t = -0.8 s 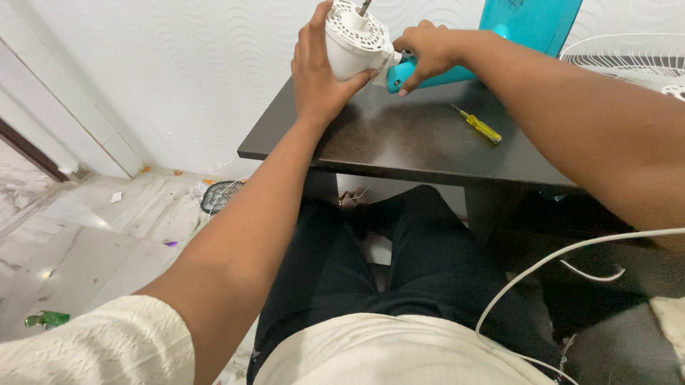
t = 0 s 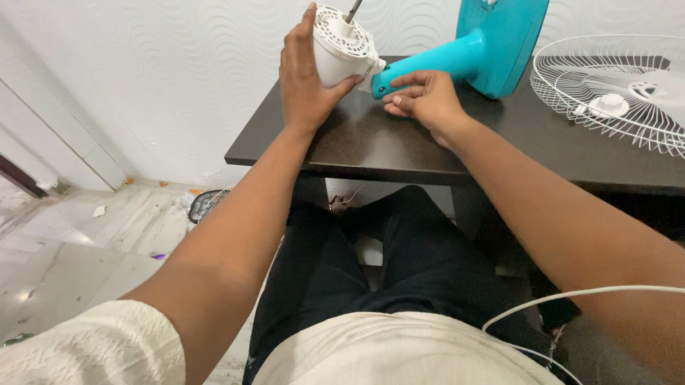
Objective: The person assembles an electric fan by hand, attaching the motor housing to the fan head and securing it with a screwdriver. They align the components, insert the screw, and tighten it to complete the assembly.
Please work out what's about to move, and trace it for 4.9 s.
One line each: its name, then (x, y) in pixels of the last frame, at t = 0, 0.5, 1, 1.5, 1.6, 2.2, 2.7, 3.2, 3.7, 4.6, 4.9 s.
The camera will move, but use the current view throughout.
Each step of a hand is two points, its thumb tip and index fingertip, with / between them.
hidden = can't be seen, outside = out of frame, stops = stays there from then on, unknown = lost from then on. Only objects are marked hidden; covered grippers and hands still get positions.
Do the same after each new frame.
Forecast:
right hand: (398, 96)/(395, 85) (391, 98)/(395, 95) (388, 99)/(390, 94) (385, 96)/(388, 91) (385, 95)/(388, 90) (383, 96)/(386, 91) (380, 93)/(390, 94) (381, 93)/(394, 99) (381, 95)/(390, 97) (380, 100)/(390, 96) (379, 102)/(392, 101)

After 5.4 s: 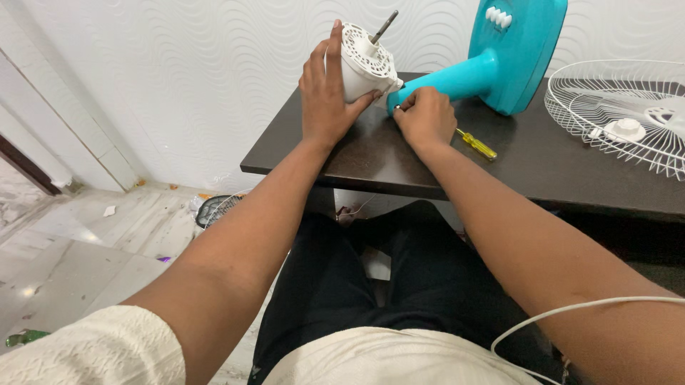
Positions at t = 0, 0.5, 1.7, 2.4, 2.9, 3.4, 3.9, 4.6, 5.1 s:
right hand: (397, 113)/(405, 112) (400, 110)/(402, 106) (399, 105)/(404, 103) (394, 100)/(407, 111) (398, 107)/(407, 110) (397, 109)/(409, 110) (397, 103)/(409, 106) (398, 101)/(405, 114) (427, 89)/(426, 58)

